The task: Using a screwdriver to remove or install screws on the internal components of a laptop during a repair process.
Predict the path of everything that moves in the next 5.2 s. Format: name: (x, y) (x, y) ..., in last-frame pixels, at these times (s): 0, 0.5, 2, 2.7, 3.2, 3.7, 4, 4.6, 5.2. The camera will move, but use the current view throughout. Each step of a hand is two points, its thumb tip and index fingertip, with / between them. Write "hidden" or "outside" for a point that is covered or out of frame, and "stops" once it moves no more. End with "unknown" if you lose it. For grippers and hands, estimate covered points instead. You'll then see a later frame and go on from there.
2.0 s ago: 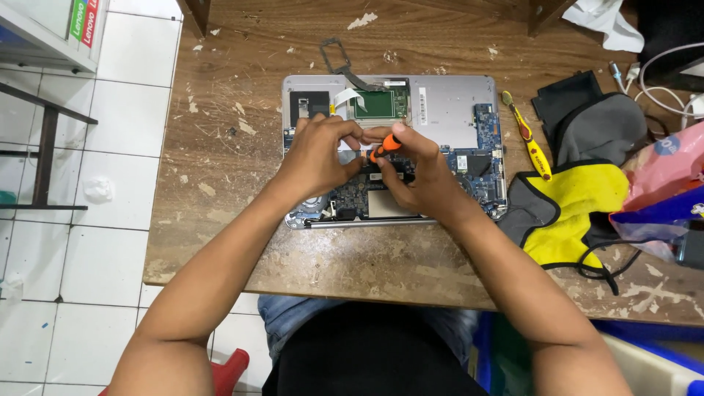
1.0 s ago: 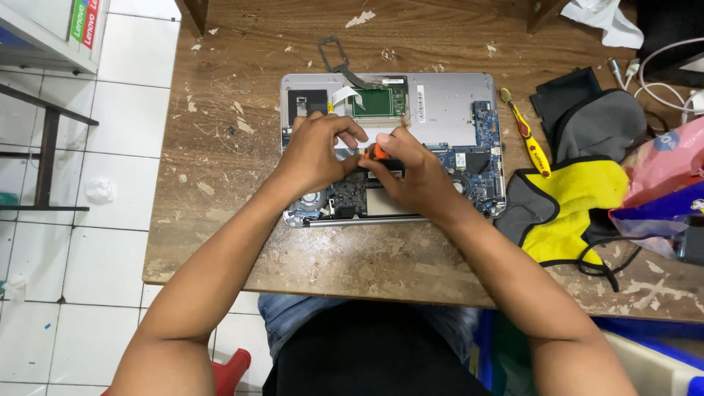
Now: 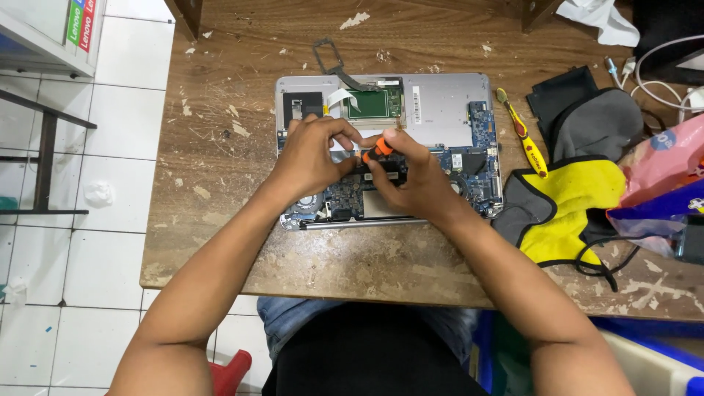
orange and black screwdriver: (380, 150) (375, 154) hidden (375, 150) (373, 153) (371, 151) (365, 157) (368, 157) (373, 154)
right hand: (365, 163)/(382, 130) (362, 165)/(370, 136) (361, 172)/(357, 155) (368, 162)/(373, 127) (367, 165)/(372, 135) (367, 166)/(371, 135) (367, 170)/(364, 146) (366, 170)/(364, 144) (364, 171)/(371, 141)

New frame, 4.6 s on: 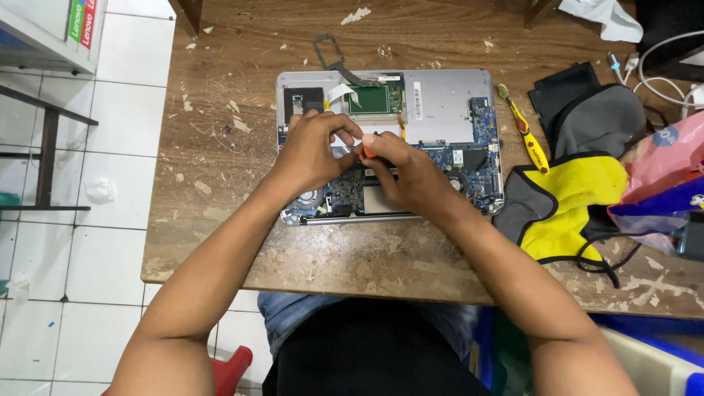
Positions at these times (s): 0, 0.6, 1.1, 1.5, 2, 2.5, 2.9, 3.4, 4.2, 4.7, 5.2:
orange and black screwdriver: (368, 152) (373, 149) (364, 154) (385, 143) (410, 135) (432, 126) (429, 128) (427, 130) (420, 141) (420, 138) (423, 135)
left hand: (354, 158)/(360, 140) (359, 159)/(362, 141) (352, 158)/(360, 138) (354, 158)/(360, 140) (359, 158)/(360, 141) (360, 160)/(360, 142) (359, 160)/(359, 142) (359, 160)/(360, 142) (363, 159)/(361, 141) (388, 181)/(390, 153) (389, 176)/(387, 159)
right hand: (367, 165)/(365, 139) (364, 166)/(372, 136) (363, 165)/(361, 141) (369, 158)/(386, 124) (392, 148)/(428, 108) (414, 142)/(451, 97) (413, 143)/(442, 102) (412, 145)/(439, 104) (404, 154)/(430, 121) (403, 152)/(426, 117) (409, 150)/(433, 112)

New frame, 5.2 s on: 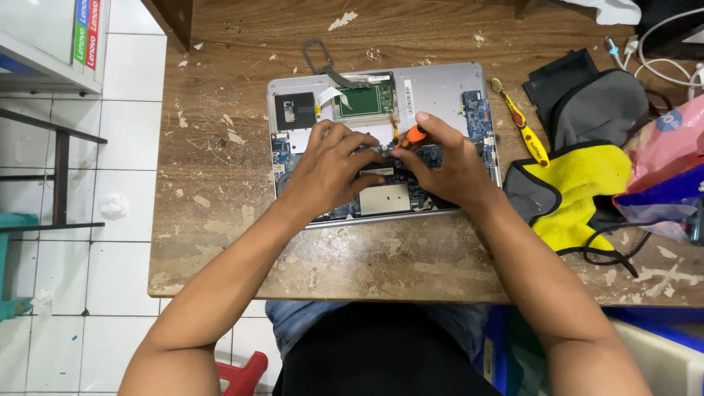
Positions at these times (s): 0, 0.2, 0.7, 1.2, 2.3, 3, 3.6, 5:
orange and black screwdriver: (412, 136) (421, 130) (418, 133) (412, 137) (423, 126) (416, 133) (408, 141) (399, 148)
opened silver laptop: (383, 145) (378, 137) (375, 132) (374, 131) (375, 135) (378, 146) (380, 147) (385, 148)
left hand: (382, 180)/(379, 162) (377, 170)/(377, 156) (376, 166)/(378, 156) (373, 164)/(378, 156) (369, 169)/(372, 141) (372, 182)/(375, 156) (377, 173)/(379, 141) (423, 153)/(410, 139)
right hand: (400, 152)/(420, 114) (406, 145)/(435, 105) (403, 149)/(431, 107) (400, 151)/(421, 111) (407, 139)/(440, 100) (400, 147)/(430, 105) (391, 154)/(414, 119) (392, 159)/(397, 148)

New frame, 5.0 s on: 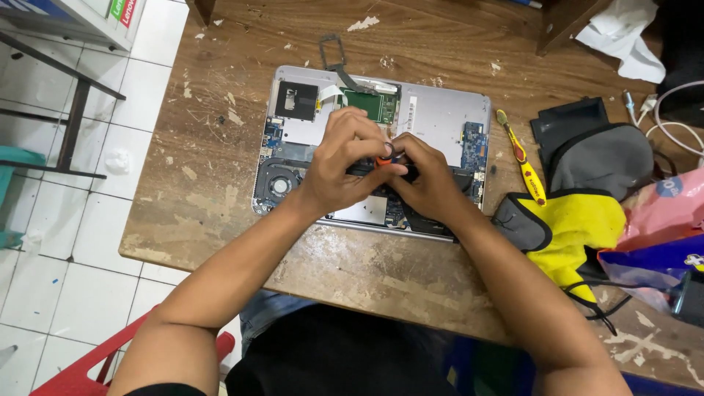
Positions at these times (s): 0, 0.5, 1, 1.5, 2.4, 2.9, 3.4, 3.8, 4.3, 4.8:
orange and black screwdriver: (384, 158) (389, 162) (385, 162) (387, 159) (392, 158) (392, 140) (402, 131) (401, 130) (411, 120) (394, 152)
left hand: (403, 169)/(393, 151) (405, 176)/(401, 154) (394, 175)/(398, 161) (394, 177)/(399, 157) (398, 170)/(409, 151) (392, 242)/(405, 239) outside outside (402, 172)/(407, 173) (399, 163)/(406, 140)

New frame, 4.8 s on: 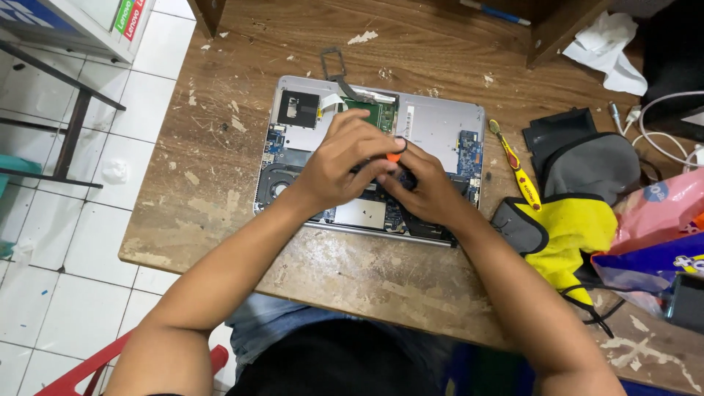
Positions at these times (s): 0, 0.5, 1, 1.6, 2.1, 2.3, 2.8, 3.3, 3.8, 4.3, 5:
orange and black screwdriver: (394, 156) (389, 162) (391, 171) (389, 163) (388, 161) (395, 170) (387, 166) (383, 167) (383, 163) (388, 160) (387, 151)
left hand: (400, 166)/(406, 144) (399, 167)/(401, 151) (399, 178)/(400, 161) (396, 170)/(406, 153) (396, 169)/(405, 152) (401, 175)/(405, 160) (397, 169)/(399, 152) (401, 184)/(393, 158) (391, 172)/(394, 156) (394, 166)/(404, 151) (394, 163)/(401, 142)

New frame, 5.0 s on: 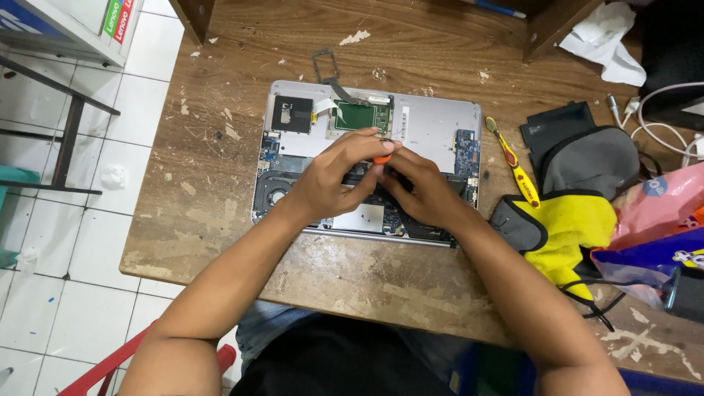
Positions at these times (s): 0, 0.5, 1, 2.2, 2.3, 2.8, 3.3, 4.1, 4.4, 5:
orange and black screwdriver: (382, 157) (384, 157) (353, 147) (326, 152) (327, 150) (320, 146) (321, 146) stops
left hand: (389, 170)/(395, 149) (389, 170)/(395, 149) (364, 153)/(351, 126) (337, 157)/(297, 142) (334, 156)/(294, 140) (332, 153)/(297, 136) (332, 153)/(313, 131) (334, 154)/(319, 133) stops

